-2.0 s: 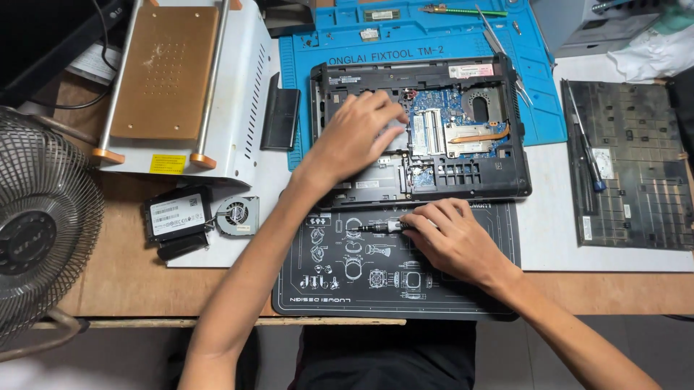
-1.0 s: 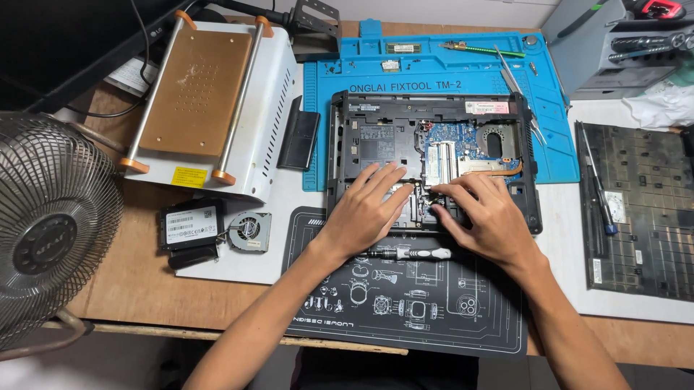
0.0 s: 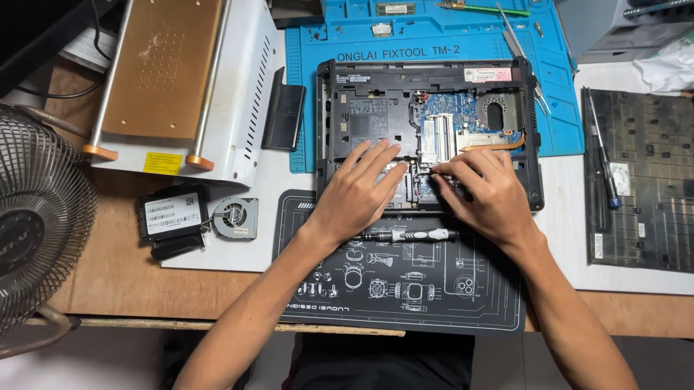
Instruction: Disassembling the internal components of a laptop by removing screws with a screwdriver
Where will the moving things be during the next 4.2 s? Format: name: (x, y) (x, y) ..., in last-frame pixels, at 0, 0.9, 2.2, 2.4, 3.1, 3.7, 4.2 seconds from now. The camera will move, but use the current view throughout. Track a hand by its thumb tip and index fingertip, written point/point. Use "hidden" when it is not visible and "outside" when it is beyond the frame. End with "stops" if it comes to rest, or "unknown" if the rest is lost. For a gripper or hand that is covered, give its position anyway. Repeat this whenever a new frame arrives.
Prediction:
left hand: (396, 181)/(404, 169) (399, 184)/(405, 171) (399, 184)/(406, 169) (399, 184)/(406, 169) (398, 184)/(405, 168) (398, 183)/(407, 167) (408, 189)/(406, 177)
right hand: (438, 176)/(436, 170) (425, 194)/(423, 187) (423, 199)/(425, 194) (420, 196)/(424, 194) (424, 194)/(429, 194) (427, 189)/(432, 186) (417, 186)/(418, 178)

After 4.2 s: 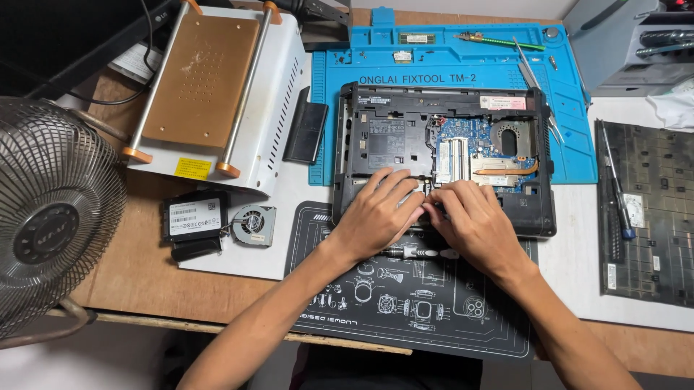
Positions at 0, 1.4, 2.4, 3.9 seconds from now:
right hand: (432, 205)/(432, 197) (457, 186)/(456, 184) (451, 197)/(449, 191) (451, 195)/(452, 186)

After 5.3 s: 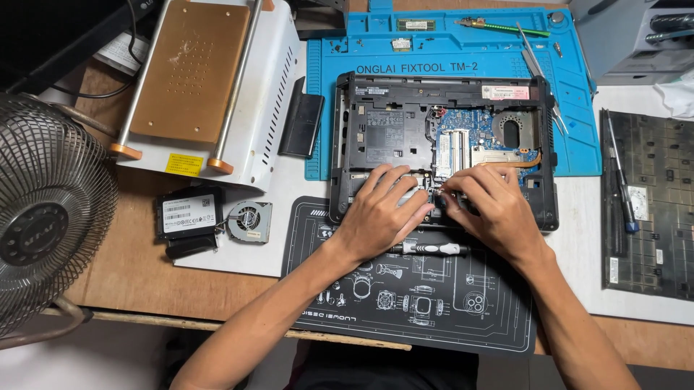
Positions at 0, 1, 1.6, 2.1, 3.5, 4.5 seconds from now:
left hand: (428, 203)/(423, 197) (428, 205)/(421, 198) (427, 204)/(421, 198) (428, 204)/(421, 198) (427, 205)/(422, 199) (432, 188)/(437, 181)
right hand: (444, 193)/(443, 189) (443, 191)/(443, 182) (444, 193)/(444, 187) (447, 188)/(451, 189) (455, 180)/(452, 178) (445, 189)/(445, 188)

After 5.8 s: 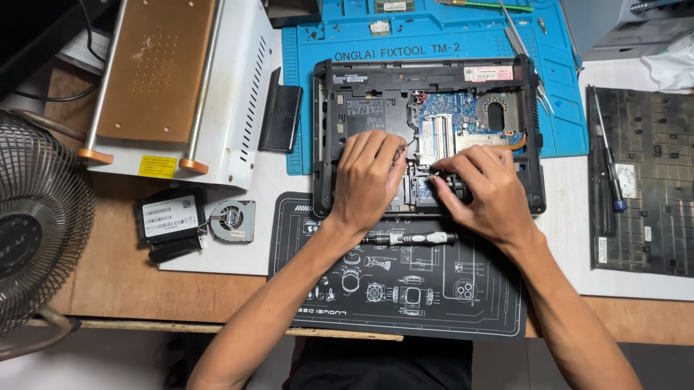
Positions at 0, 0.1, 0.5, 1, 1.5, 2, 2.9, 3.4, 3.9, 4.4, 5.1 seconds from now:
thin black antenna wire: (410, 144) (410, 142) (410, 141) (412, 145) (408, 135) (410, 136) (413, 128) (418, 121) (422, 114) (421, 115) (412, 122)
left hand: (400, 150)/(403, 150) (402, 153)/(404, 150) (401, 154)/(404, 149) (404, 155)/(407, 152) (399, 140)/(402, 141) (413, 133)/(408, 130) (404, 125)/(406, 125) (393, 114)/(400, 129) (399, 119)/(409, 133) (395, 116)/(407, 116) (413, 120)/(415, 99)
right hand: (437, 176)/(437, 168) (438, 175)/(438, 170) (433, 170)/(434, 170) (428, 169)/(427, 164) (427, 171)/(425, 162) (428, 172)/(425, 164) (428, 174)/(424, 166) stops

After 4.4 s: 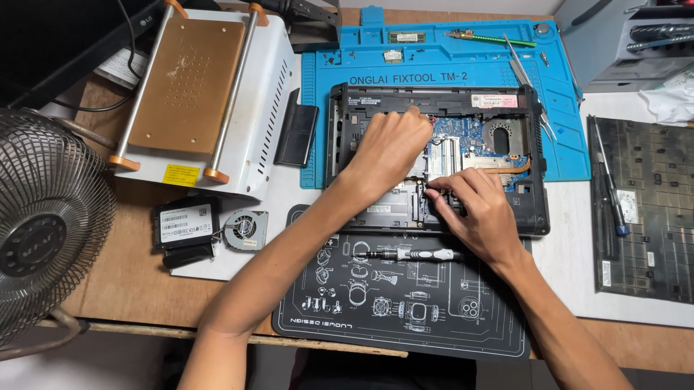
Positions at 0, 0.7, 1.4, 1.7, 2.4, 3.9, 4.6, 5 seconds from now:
thin black antenna wire: (429, 135) (421, 142) (413, 145) (418, 144) (419, 142) (408, 141) (411, 132) (403, 135)
left hand: (405, 136)/(417, 137) (422, 140)/(425, 121) (411, 139)/(412, 133) (410, 143)/(417, 129) (403, 135)/(415, 121) (423, 117)/(417, 124) (412, 156)/(423, 156) (400, 178)/(412, 176)

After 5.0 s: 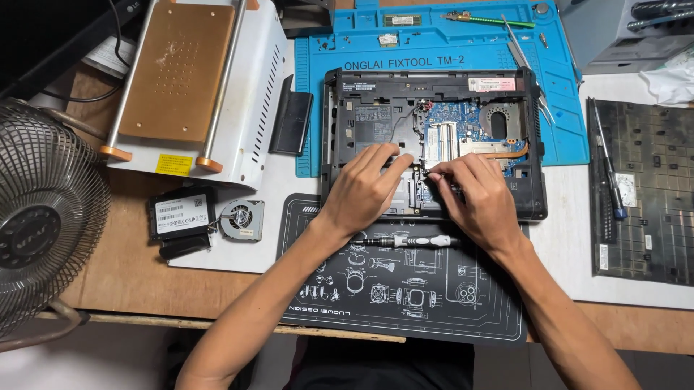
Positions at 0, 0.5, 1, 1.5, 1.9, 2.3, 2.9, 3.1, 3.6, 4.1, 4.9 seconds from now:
thin grey antenna wire: (425, 171) (425, 173) (422, 170) (420, 168) (420, 166) (420, 163) (427, 154) (426, 152) (426, 152) (426, 151) (426, 143)
left hand: (397, 166)/(408, 163) (407, 176)/(413, 169) stops
right hand: (438, 176)/(436, 172) (435, 176)/(434, 172) (435, 178)/(435, 171) (427, 169)/(432, 167) (428, 169)/(430, 167) (425, 166)/(427, 166) (431, 164)/(433, 153) (437, 161)/(437, 155) (435, 161)/(436, 152) (432, 161)/(434, 150) (434, 148)/(438, 146)

